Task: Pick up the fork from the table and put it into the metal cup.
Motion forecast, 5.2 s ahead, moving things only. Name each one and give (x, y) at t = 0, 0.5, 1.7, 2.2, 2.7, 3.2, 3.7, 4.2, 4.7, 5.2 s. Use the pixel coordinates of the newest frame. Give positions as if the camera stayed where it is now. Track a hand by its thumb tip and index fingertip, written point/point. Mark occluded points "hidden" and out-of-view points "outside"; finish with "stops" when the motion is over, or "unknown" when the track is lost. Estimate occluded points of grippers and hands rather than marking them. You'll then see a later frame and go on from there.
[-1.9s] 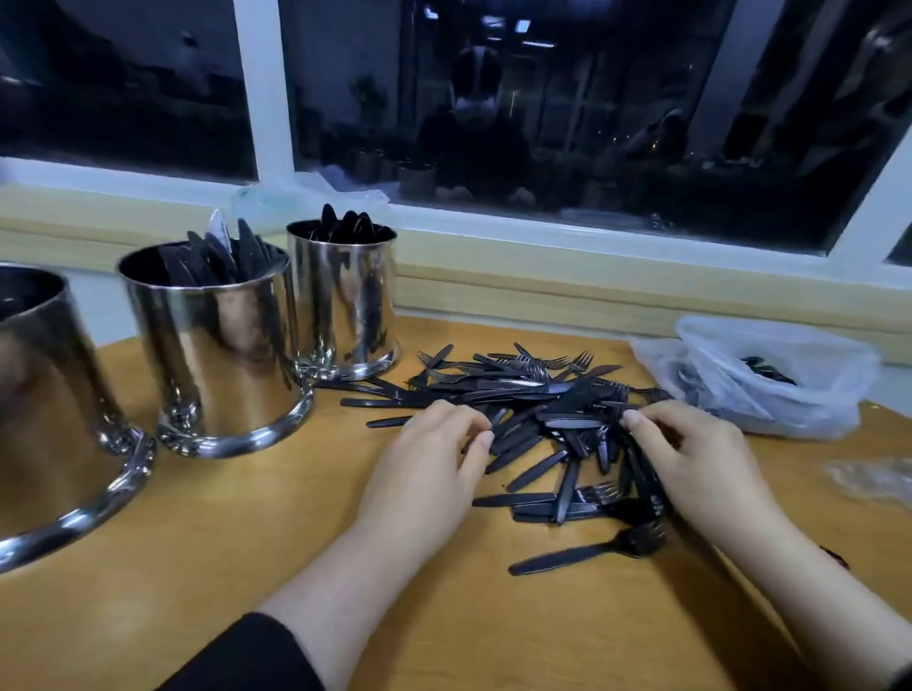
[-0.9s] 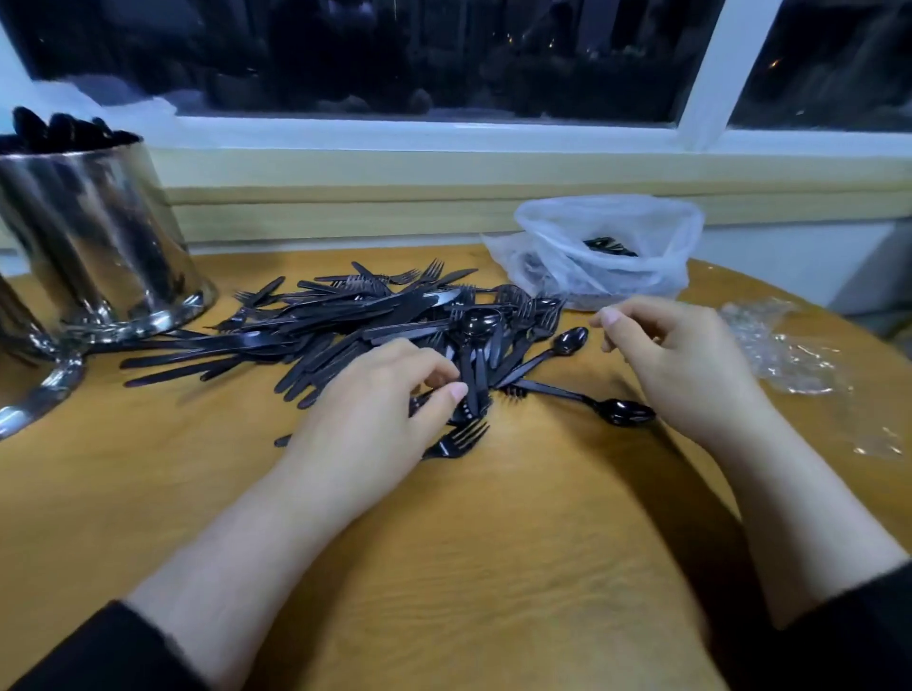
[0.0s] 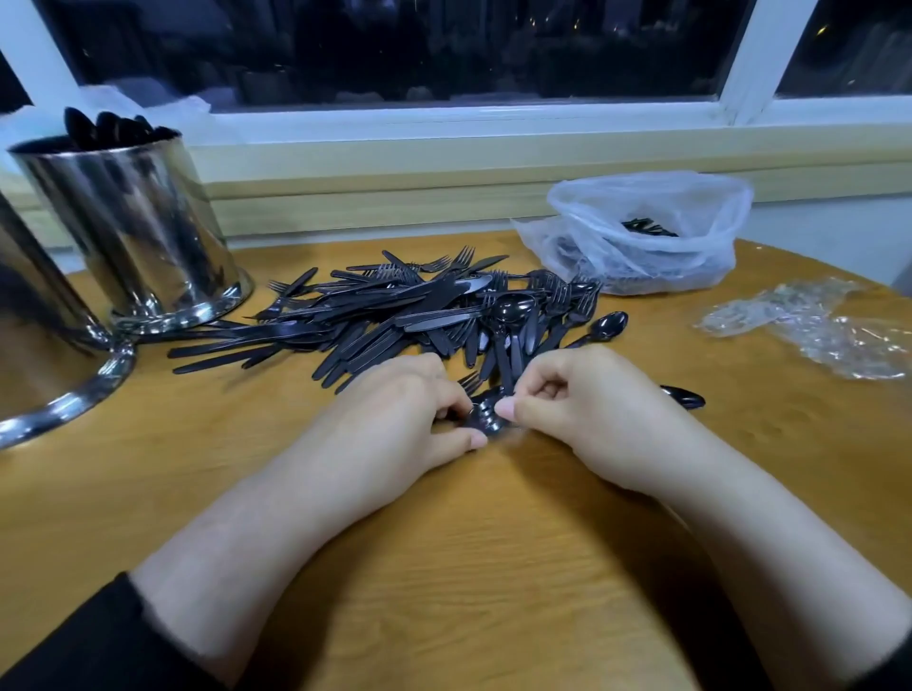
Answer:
bunch of black plastic forks: (482, 413) (434, 334) (417, 302) (395, 306) (396, 303) (394, 309) (397, 308) (402, 308) (394, 304) (381, 288)
left hand: (489, 427)/(479, 409) (417, 339)/(410, 371) (389, 311)/(415, 352) (390, 320)/(367, 367) (391, 318)/(368, 365) (392, 326)/(363, 375) (396, 323)/(371, 375) (396, 324)/(378, 374) (393, 321)/(377, 373) (376, 307)/(362, 363)
right hand: (492, 403)/(525, 422) (521, 372)/(528, 379) (439, 283)/(457, 297) (449, 394)/(455, 375) (450, 400)/(463, 384) (470, 399)/(480, 369) (480, 348)/(517, 343) (484, 387)/(501, 371) (488, 402)/(503, 386) (493, 300)/(492, 303)

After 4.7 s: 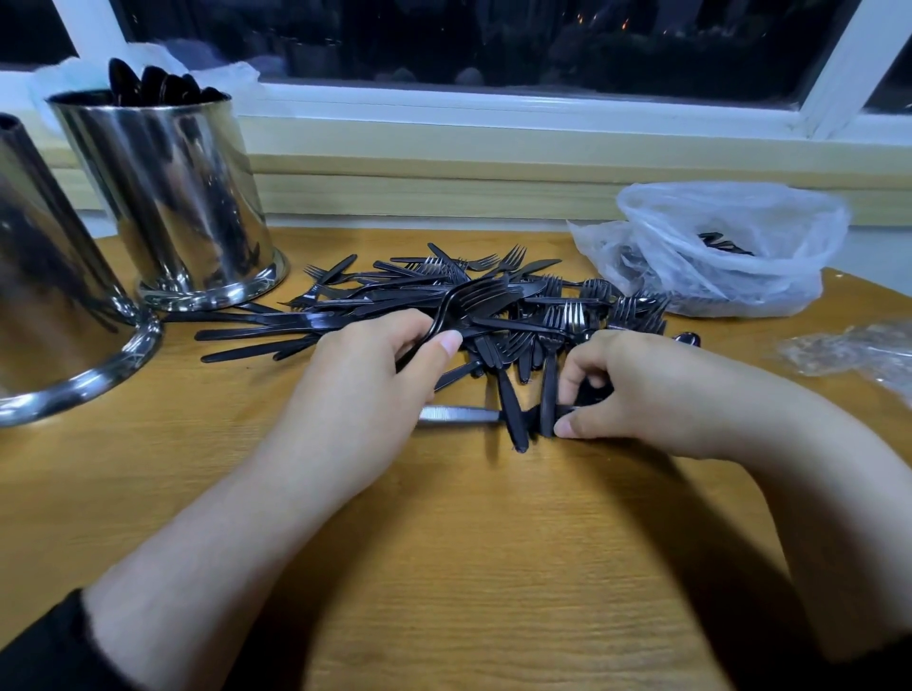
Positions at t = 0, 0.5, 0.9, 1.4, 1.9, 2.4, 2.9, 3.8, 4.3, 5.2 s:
bunch of black plastic forks: (449, 306) (437, 286) (485, 298) (464, 289) (496, 283) (485, 289) (457, 283) (425, 287) (452, 299) (461, 298)
left hand: (453, 328)/(428, 385) (437, 310)/(414, 373) (481, 333)/(490, 382) (470, 316)/(491, 361) (503, 307)/(474, 365) (489, 316)/(459, 371) (461, 304)/(433, 364) (433, 310)/(420, 341) (455, 325)/(458, 354) (475, 317)/(490, 362)
right hand: (546, 428)/(564, 411) (570, 314)/(571, 319) (550, 286)/(568, 270) (643, 215)/(642, 243) (594, 303)/(588, 298) (567, 326)/(565, 333) (594, 269)/(600, 280) (506, 339)/(522, 337) (500, 343)/(514, 349) (524, 282)/(526, 292)

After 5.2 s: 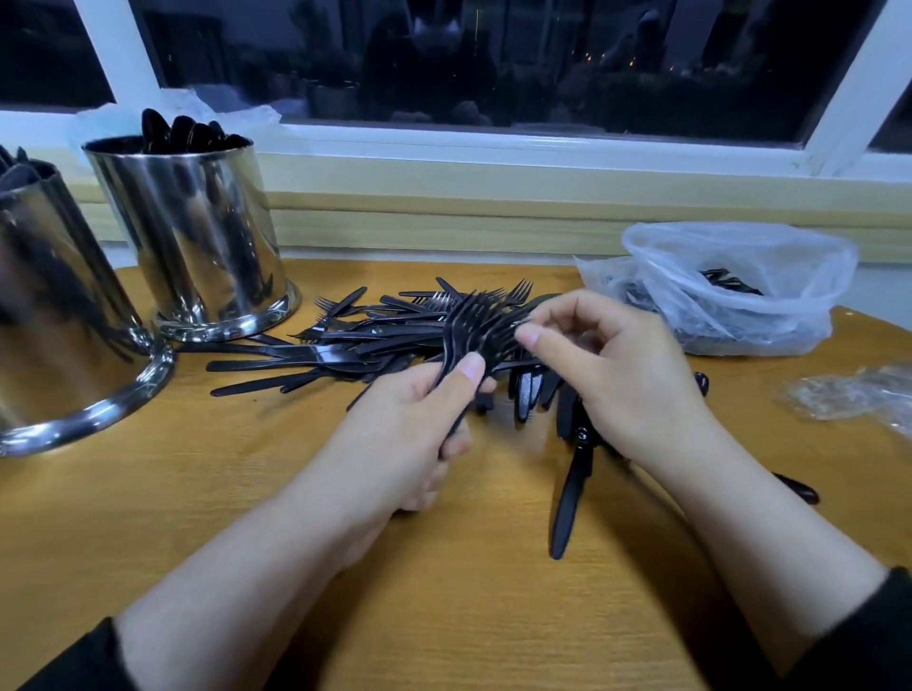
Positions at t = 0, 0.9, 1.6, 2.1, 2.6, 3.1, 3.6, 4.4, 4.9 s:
bunch of black plastic forks: (465, 339) (466, 356) (447, 332) (433, 330) (481, 359) (550, 358) (550, 354) (506, 332) (541, 358)
black plastic spoon: (579, 467) (579, 467) (579, 467) (557, 508) (518, 536) stops
left hand: (477, 359)/(493, 403) (491, 389)/(454, 425) (477, 354)/(488, 380) (470, 358)/(445, 390) (511, 391)/(484, 430) (587, 396)/(553, 409) (575, 389)/(557, 394) (530, 354)/(530, 394) (592, 399)/(537, 460)
right hand: (526, 324)/(528, 335) (572, 354)/(579, 361) (528, 325)/(530, 322) (548, 459)/(583, 492) (637, 338)/(649, 374) (720, 317)/(716, 341) (666, 377)/(682, 380) (616, 342)/(625, 337) (575, 327)/(590, 303)

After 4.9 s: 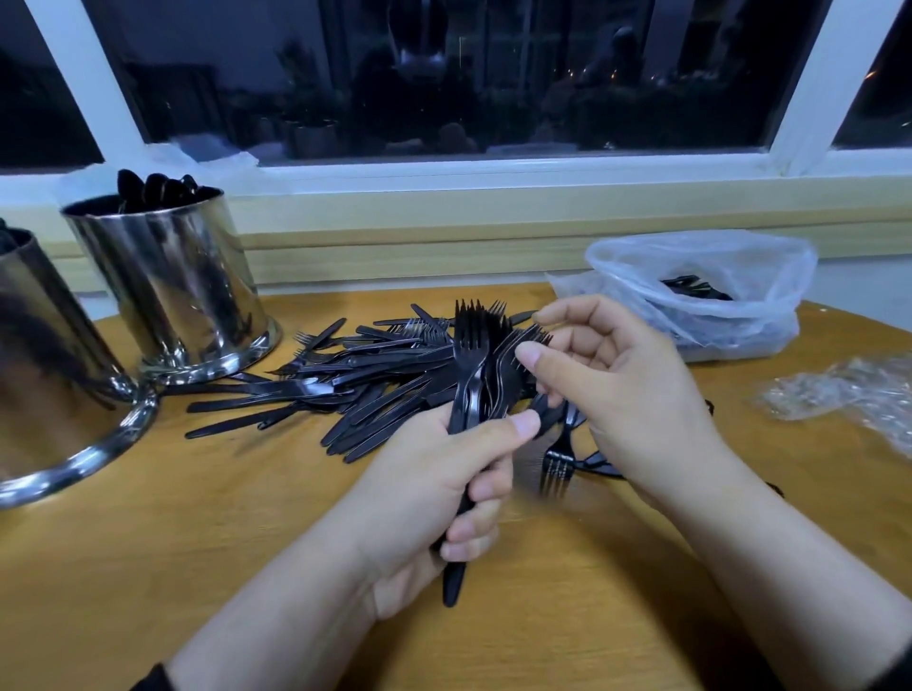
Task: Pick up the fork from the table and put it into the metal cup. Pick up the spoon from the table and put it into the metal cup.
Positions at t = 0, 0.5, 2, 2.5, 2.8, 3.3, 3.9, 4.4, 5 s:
bunch of black plastic forks: (482, 385) (515, 425) hidden hidden outside hidden hidden hidden hidden
black plastic spoon: (453, 581) (453, 581) (453, 581) (453, 581) (453, 581) (453, 581) (467, 518) (502, 477) (516, 405)
black plastic spoon: (692, 482) (692, 482) (692, 482) (692, 482) (692, 482) (692, 482) (692, 482) (692, 482) (633, 501)
left hand: (538, 420)/(485, 484) (558, 482)/(509, 518) outside unknown
right hand: (522, 351)/(535, 326) (498, 369)/(493, 384) outside outside outside (511, 458)/(521, 489) (668, 384)/(681, 407) (730, 441)/(760, 474) (688, 455)/(691, 459)

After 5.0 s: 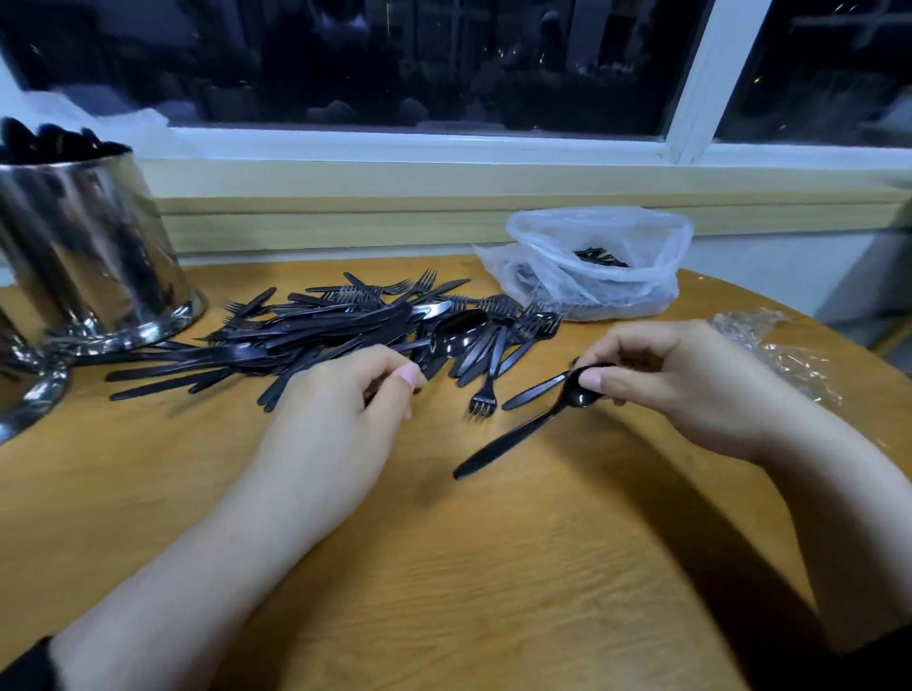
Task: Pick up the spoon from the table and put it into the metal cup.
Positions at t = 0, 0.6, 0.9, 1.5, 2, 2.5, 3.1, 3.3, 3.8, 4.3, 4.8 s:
black plastic spoon: (439, 339) (451, 364) (452, 384) (442, 379) (420, 355) (432, 347) (432, 320) (454, 316) (455, 319) (401, 304) (430, 326)
black plastic spoon: (539, 422) (466, 399) (466, 390) hidden hidden hidden hidden hidden hidden hidden hidden
black plastic spoon: (539, 389) (539, 389) (539, 389) (552, 380) (546, 356) (440, 377) hidden hidden hidden hidden hidden
black plastic spoon: hidden hidden hidden hidden hidden hidden hidden hidden (510, 335) (485, 319) (451, 324)
left hand: (406, 367)/(427, 399) (436, 392)/(456, 429) (437, 392)/(459, 432) (424, 394)/(432, 422) (404, 380)/(425, 404) (412, 382)/(430, 422) (423, 353)/(438, 372) (445, 344)/(458, 356) (443, 347)/(456, 372) (378, 340)/(408, 341) (423, 350)/(440, 382)
right hand: (581, 382)/(583, 385) (490, 364)/(494, 363) (476, 368)/(475, 350) (588, 351)/(595, 358) (599, 321)/(601, 330) (477, 339)/(482, 335) (569, 305)/(560, 305) (558, 311)/(546, 305) (547, 309)/(546, 312) (525, 274)/(511, 270) (456, 308)/(447, 306)

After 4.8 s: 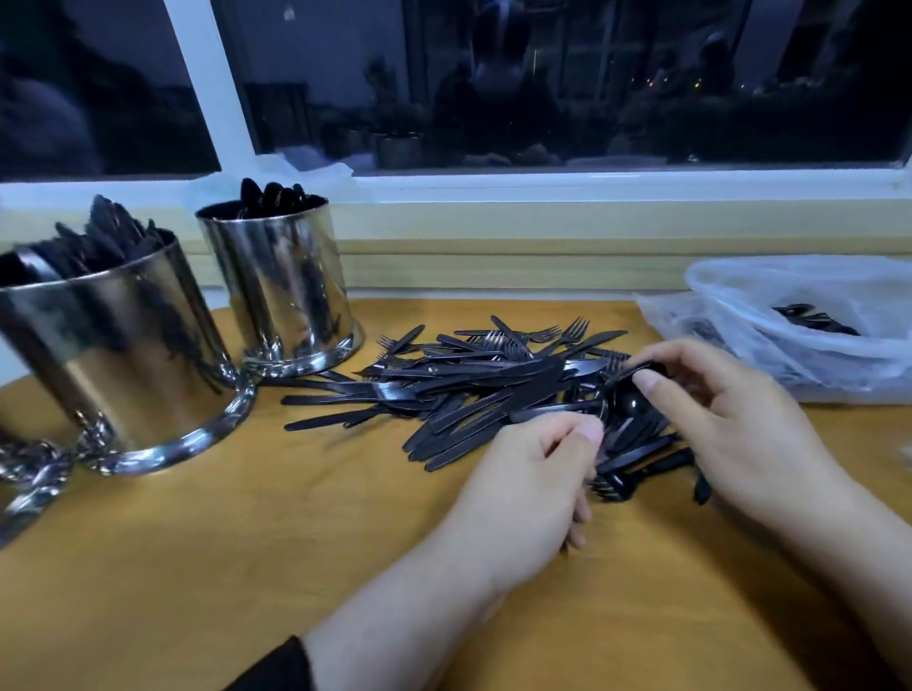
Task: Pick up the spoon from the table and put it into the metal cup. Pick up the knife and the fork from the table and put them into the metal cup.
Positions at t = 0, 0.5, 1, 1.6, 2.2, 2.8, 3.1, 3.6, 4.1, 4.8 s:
black plastic spoon: (607, 402) (581, 398) (474, 380) (412, 345) (411, 346) (463, 382) (336, 174) (269, 175) (285, 193) (285, 193)
left hand: (592, 427)/(610, 469) (569, 434)/(566, 447) (446, 407)/(457, 419) (391, 372)/(409, 394) (396, 374)/(409, 407) (427, 407)/(447, 425) (265, 321)/(256, 276) (240, 317)/(258, 301) (323, 353)/(342, 344) (488, 465)/(472, 413)
right hand: (633, 378)/(624, 376) (603, 378)/(601, 381) (570, 361)/(557, 369) (511, 409)/(493, 388) (548, 374)/(529, 383) (465, 353)/(449, 344) (347, 100)/(322, 84) (239, 131)/(241, 130) (530, 316)/(516, 322) (634, 370)/(623, 399)

